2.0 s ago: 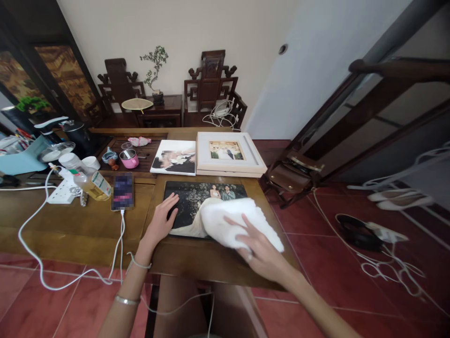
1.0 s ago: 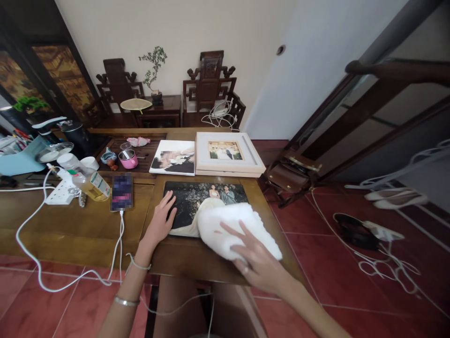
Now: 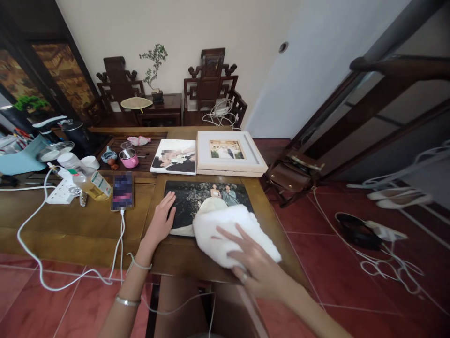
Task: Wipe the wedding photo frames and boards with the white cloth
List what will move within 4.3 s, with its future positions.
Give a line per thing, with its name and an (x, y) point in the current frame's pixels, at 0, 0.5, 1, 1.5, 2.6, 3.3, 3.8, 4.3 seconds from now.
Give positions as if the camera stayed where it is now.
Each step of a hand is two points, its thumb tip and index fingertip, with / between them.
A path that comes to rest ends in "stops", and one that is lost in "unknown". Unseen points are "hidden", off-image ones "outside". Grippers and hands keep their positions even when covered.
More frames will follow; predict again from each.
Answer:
white cloth: (234, 236) (219, 184) (222, 235) (209, 184) (204, 188) (219, 198) (201, 186) (241, 187)
right hand: (237, 265)/(227, 266) (211, 196)/(204, 195) (220, 264)/(208, 262) (199, 195)/(193, 192) (192, 199)/(186, 195) (212, 210)/(203, 209) (197, 194)/(190, 192) (236, 193)/(233, 197)

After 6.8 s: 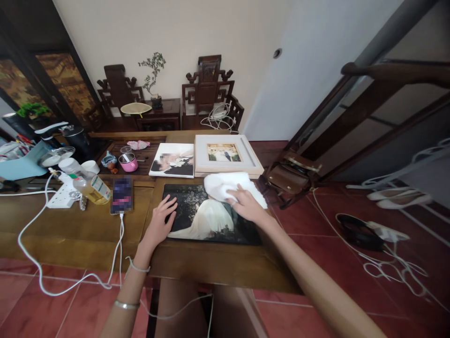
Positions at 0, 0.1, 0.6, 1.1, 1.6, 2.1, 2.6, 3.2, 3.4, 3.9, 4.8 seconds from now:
white cloth: (233, 189) (233, 186) (234, 192) (239, 229) (234, 190) (240, 242) (232, 189) (227, 224) (226, 191) (225, 237) (218, 229)
right hand: (228, 200)/(223, 202) (227, 195)/(221, 197) (228, 206)/(222, 207) (241, 254)/(235, 258) (228, 202)/(221, 202) (243, 271)/(239, 276) (226, 200)/(219, 201) (227, 248)/(220, 249) (219, 202)/(212, 203) (226, 266)/(213, 263) (214, 255)/(204, 252)

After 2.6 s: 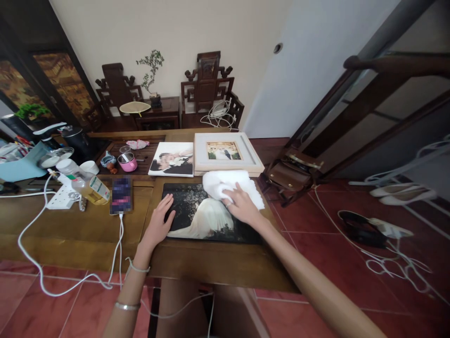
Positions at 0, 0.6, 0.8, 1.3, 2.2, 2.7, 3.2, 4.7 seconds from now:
white cloth: (232, 188) (227, 223) (225, 190) (225, 236) (217, 229) (210, 195) (212, 232) (187, 188)
right hand: (225, 199)/(219, 200) (227, 247)/(220, 248) (219, 201)/(212, 202) (226, 265)/(213, 263) (214, 255)/(203, 251) (202, 209)/(193, 205) (208, 260)/(195, 257) (177, 191)/(172, 189)

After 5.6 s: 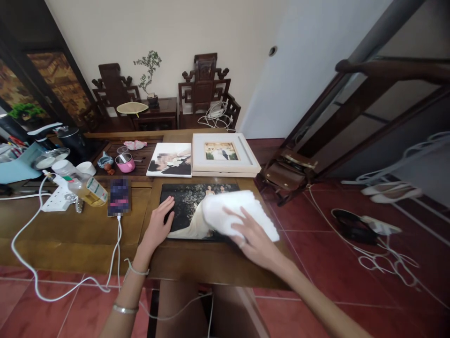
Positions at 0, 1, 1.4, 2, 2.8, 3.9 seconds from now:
right hand: (234, 234)/(228, 236) (236, 241)/(231, 246) (233, 228)/(228, 228) (237, 239)/(231, 240) (234, 243)/(229, 245) (232, 224)/(225, 224)

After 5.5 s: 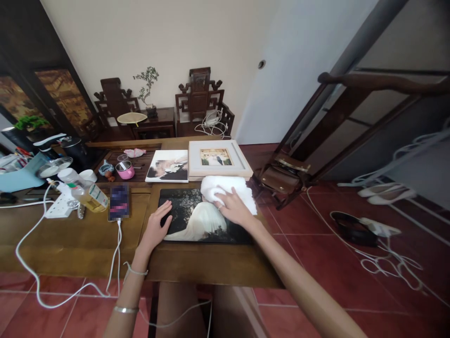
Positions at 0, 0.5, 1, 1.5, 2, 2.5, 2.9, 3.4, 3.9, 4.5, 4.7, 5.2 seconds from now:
white cloth: (228, 192) (236, 221) (216, 200) (208, 205) (206, 231) (201, 203) (201, 232) (179, 193) (235, 206) (231, 195) (229, 190) (232, 235)
right hand: (217, 203)/(211, 202) (234, 241)/(229, 243) (206, 215)/(199, 211) (199, 218)/(192, 216) (200, 256)/(189, 252) (188, 218)/(181, 212) (202, 255)/(194, 257) (171, 197)/(166, 199) (229, 218)/(227, 223) (226, 203)/(223, 206) (222, 197)/(217, 199) (233, 257)/(229, 262)

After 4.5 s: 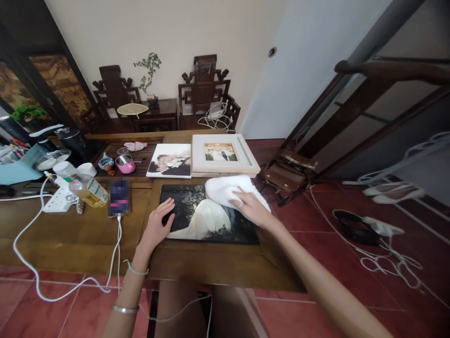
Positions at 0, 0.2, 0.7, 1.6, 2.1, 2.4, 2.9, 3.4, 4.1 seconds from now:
white cloth: (236, 192) (233, 187) (236, 234) (222, 224) (211, 198) (216, 240) (203, 190) (216, 220) (216, 221)
right hand: (230, 201)/(226, 203) (226, 194)/(221, 195) (237, 257)/(233, 262) (221, 244)/(214, 246) (203, 213)/(197, 211) (216, 268)/(205, 269) (193, 204)/(186, 200) (213, 239)/(206, 240) (214, 239)/(208, 239)

